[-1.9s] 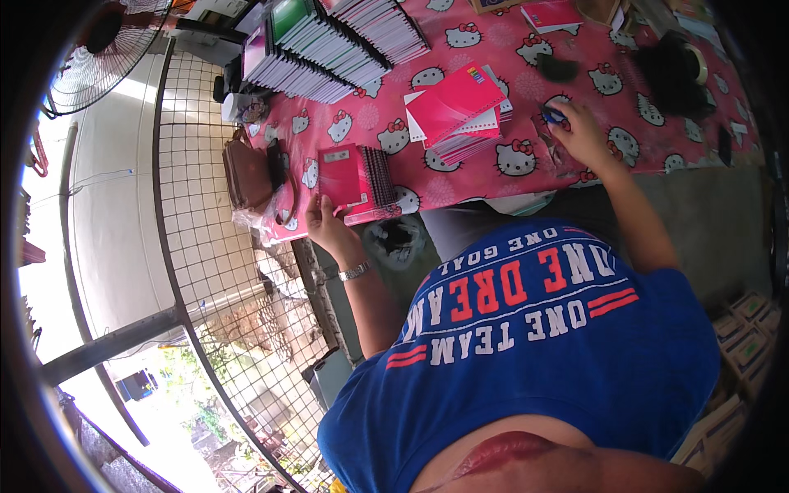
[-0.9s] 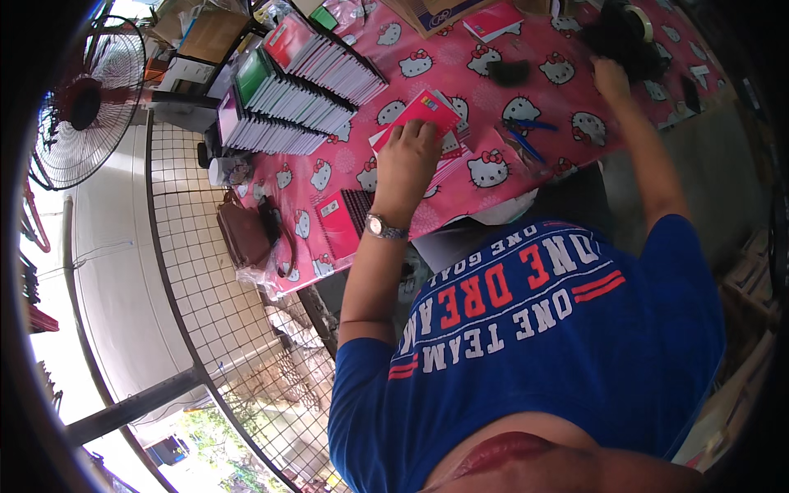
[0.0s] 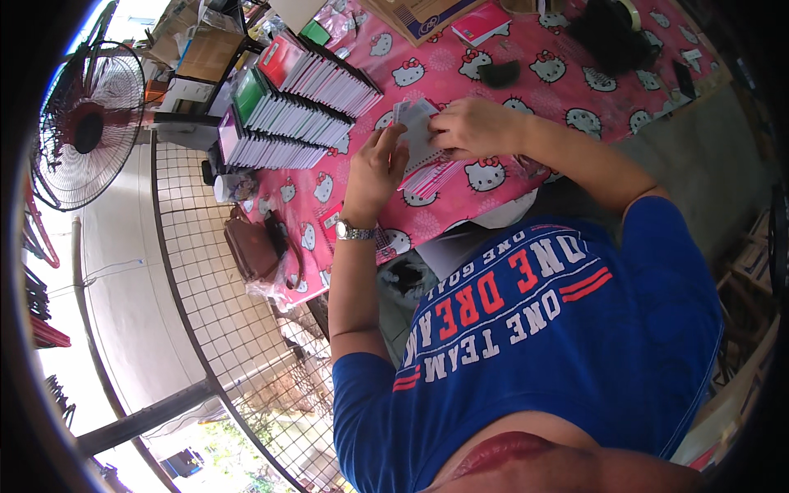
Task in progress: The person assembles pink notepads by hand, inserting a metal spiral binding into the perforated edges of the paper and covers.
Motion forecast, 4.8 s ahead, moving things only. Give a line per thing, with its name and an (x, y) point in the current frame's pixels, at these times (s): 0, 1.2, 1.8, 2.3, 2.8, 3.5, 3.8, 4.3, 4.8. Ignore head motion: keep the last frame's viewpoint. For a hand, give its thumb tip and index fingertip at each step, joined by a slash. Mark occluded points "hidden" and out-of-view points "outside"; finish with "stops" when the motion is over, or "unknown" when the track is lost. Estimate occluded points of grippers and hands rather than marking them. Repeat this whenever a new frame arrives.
white paper sheet: (418, 133) (420, 115) (411, 114) (440, 102) outside outside outside outside outside
left hand: (403, 145)/(402, 127) (401, 151)/(384, 97) (402, 154)/(386, 96) (392, 139)/(387, 110) (397, 137)/(394, 114) stops
right hand: (448, 153)/(439, 144) (444, 126)/(413, 112) (438, 126)/(419, 115) (460, 79)/(448, 64) outside (557, 1)/outside (566, 10)/(573, 4) (555, 16)/(561, 3) outside

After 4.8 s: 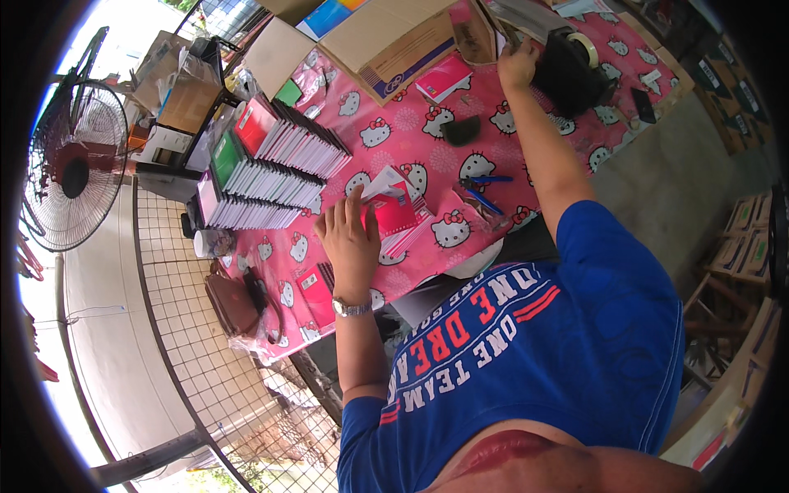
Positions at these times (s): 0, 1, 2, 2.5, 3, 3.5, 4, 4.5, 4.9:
blue-handled pliers: (480, 189) (480, 189) (480, 189) (480, 189) (480, 189) (480, 189) (465, 189) (363, 231) (385, 206)
dark green stone: (460, 129) (460, 129) (458, 129) (387, 178) (359, 181) (361, 182) (455, 133) stops
pink notepad: (386, 195) (378, 204) (392, 196) (383, 210) (374, 200) (376, 203) (361, 191) (361, 185) (311, 217)
metal spiral coil: hidden hidden (423, 161) (396, 192) (390, 183) (383, 186) (351, 177) (355, 174) hidden
left hand: (369, 210)/(360, 188) (374, 201)/(361, 194) (382, 202)/(370, 190) (382, 201)/(363, 195) (361, 207)/(346, 199) (360, 205)/(344, 196) (342, 209)/(341, 204) (345, 208)/(339, 195) (311, 242)/(303, 227)
right hand: (503, 44)/(517, 34) (392, 175)/(374, 171) (434, 128)/(446, 111) (392, 166)/(373, 173) (371, 175)/(351, 179) (363, 177)/(348, 179) (466, 187)/(460, 157) (383, 232)/(360, 205) (395, 210)/(378, 188)

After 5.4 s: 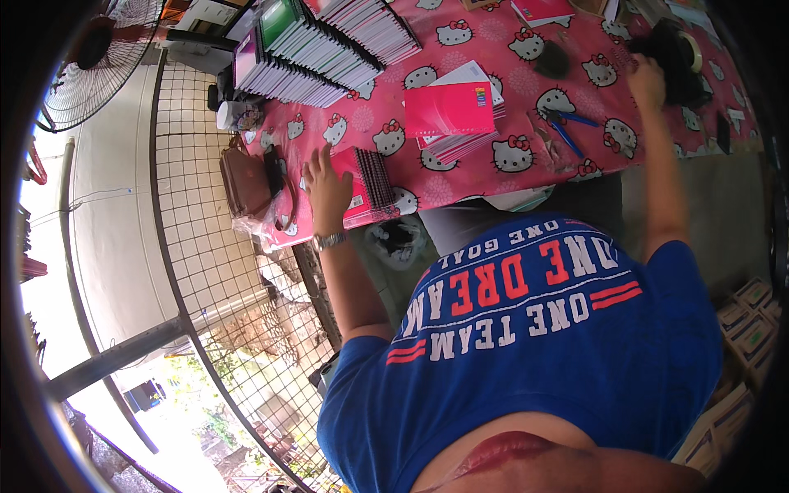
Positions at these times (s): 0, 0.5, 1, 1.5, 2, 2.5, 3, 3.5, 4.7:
dark green stone: (550, 60) (550, 60) (550, 60) (550, 60) (550, 60) (550, 60) (550, 60) (539, 59) (452, 67)
pink notepad: (450, 110) (450, 110) (460, 97) (470, 89) (476, 94) (479, 94) (490, 94) (482, 86) (455, 94)
metal spiral coil: hidden hidden hidden hidden hidden hidden hidden (474, 95) (443, 97)
left hand: (346, 173)/(332, 150) (434, 137)/(423, 104) (428, 106)/(429, 91) (452, 92)/(444, 85) (456, 97)/(448, 89) (464, 101)/(456, 95) (464, 100)/(459, 82) (453, 102)/(443, 88) (416, 110)/(405, 101)
right hand: (621, 64)/(626, 56) (631, 56)/(634, 44) (554, 72)/(540, 48) (478, 105)/(470, 64) (484, 78)/(466, 72) (488, 88)/(470, 75) (478, 86)/(462, 62) (524, 68)/(524, 53) (446, 66)/(420, 77)

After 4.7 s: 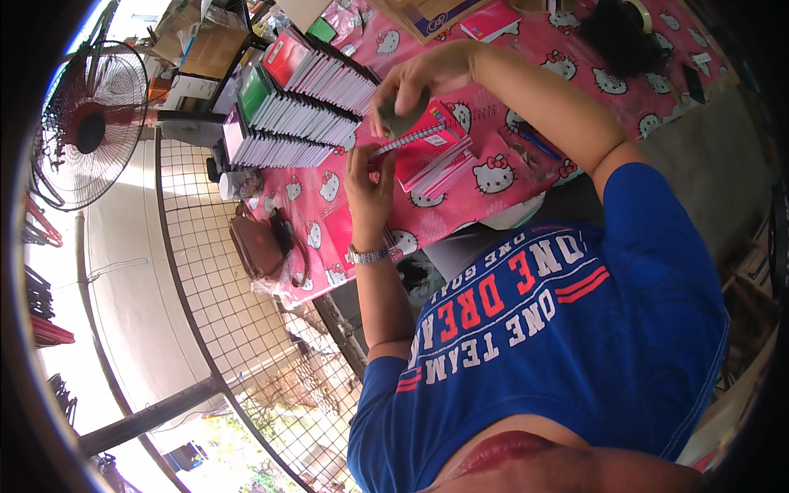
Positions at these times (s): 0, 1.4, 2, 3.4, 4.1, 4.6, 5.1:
blue-handled pliers: (534, 136) (407, 168) (506, 113) (534, 136) stops
dark green stone: (403, 113) (505, 71) (505, 71) (505, 71) (505, 71) (482, 80) (446, 97)
pink notepad: (419, 133) (408, 117) (331, 225) (344, 235) stops
pink notepad: hidden hidden (426, 140) (434, 130) (445, 128) (441, 131) (440, 135)
metal spiral coil: (413, 137) (390, 117) hidden hidden hidden hidden hidden
left hand: (392, 155)/(380, 149) (377, 154)/(379, 152) (322, 249)/(315, 245) (416, 120)/(409, 114) (431, 119)/(419, 102) (428, 123)/(419, 110) (431, 129)/(412, 119)
right hand: (398, 113)/(382, 128) (422, 176)/(404, 140) (506, 123)/(500, 102) (450, 96)/(434, 89) (449, 109)/(432, 90) (446, 62)/(437, 62) (457, 101)/(422, 105)

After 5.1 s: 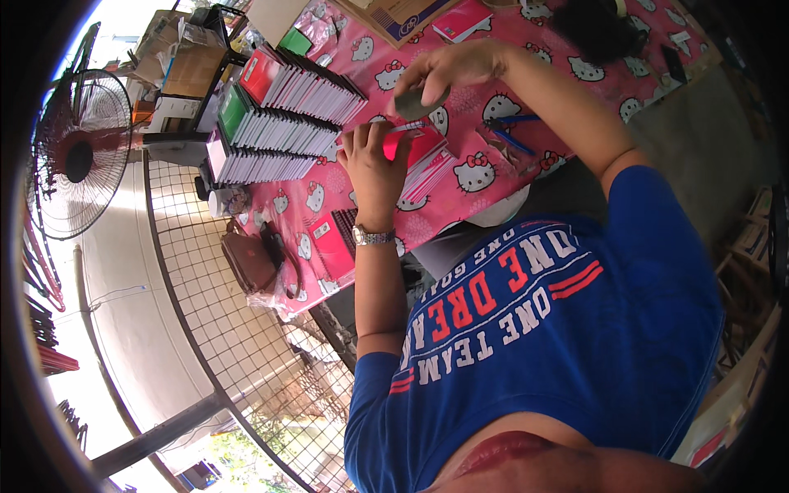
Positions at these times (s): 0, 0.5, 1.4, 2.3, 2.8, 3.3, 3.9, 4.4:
dark green stone: (418, 101) (404, 91) (437, 63) (396, 104) (389, 110) (391, 118) (367, 112) (380, 82)
metal spiral coil: (415, 124) (406, 126) (419, 114) (408, 131) (414, 118) (404, 133) (398, 133) (396, 130)
left hand: (408, 134)/(388, 125) (409, 136)/(386, 126) (404, 129)/(393, 118) (389, 145)/(373, 133) (381, 145)/(368, 140) (389, 144)/(376, 139) (384, 146)/(355, 140) (379, 148)/(366, 141)
right hand: (430, 104)/(396, 111) (411, 95)/(386, 98) (431, 62)/(432, 68) (396, 118)/(383, 118) (386, 104)/(370, 119) (398, 127)/(390, 128) (366, 104)/(356, 125) (380, 57)/(361, 88)

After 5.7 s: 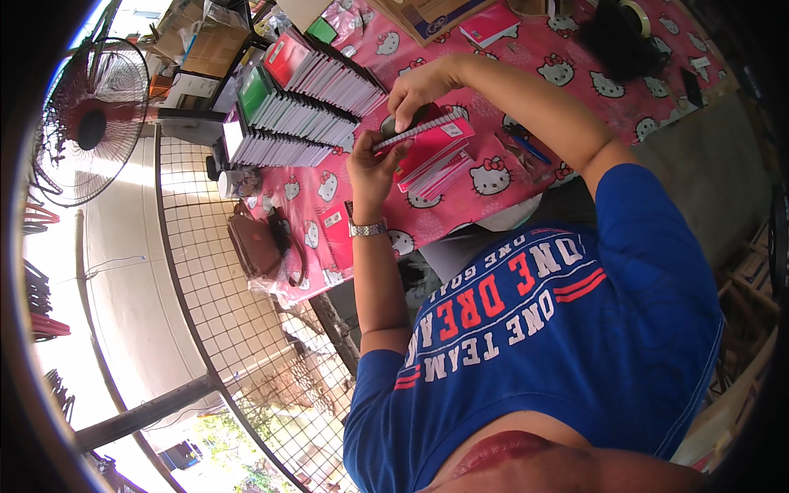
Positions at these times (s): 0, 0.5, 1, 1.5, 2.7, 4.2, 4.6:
blue-handled pliers: (525, 142) (516, 135) (420, 158) (406, 156) (532, 138) stops
dark green stone: (397, 122) (514, 76) stops
pink notepad: (430, 136) (418, 125) (418, 117) (415, 115) (339, 232) stops
pink notepad: hidden hidden hidden hidden (422, 144) (403, 118) (377, 133)
metal spiral coil: (422, 128) (407, 110) (408, 109) (408, 110) hidden hidden hidden
left hand: (404, 143)/(392, 138) (386, 139)/(382, 146) (381, 137)/(380, 149) (379, 143)/(375, 135) (345, 223)/(320, 203) (378, 124)/(353, 109) (321, 161)/(326, 152)
right hand: (397, 124)/(402, 125) (518, 133)/(515, 99) (436, 168)/(415, 138) (422, 171)/(402, 141) (564, 82)/(564, 68) (433, 133)/(429, 118) (423, 135)/(425, 127)

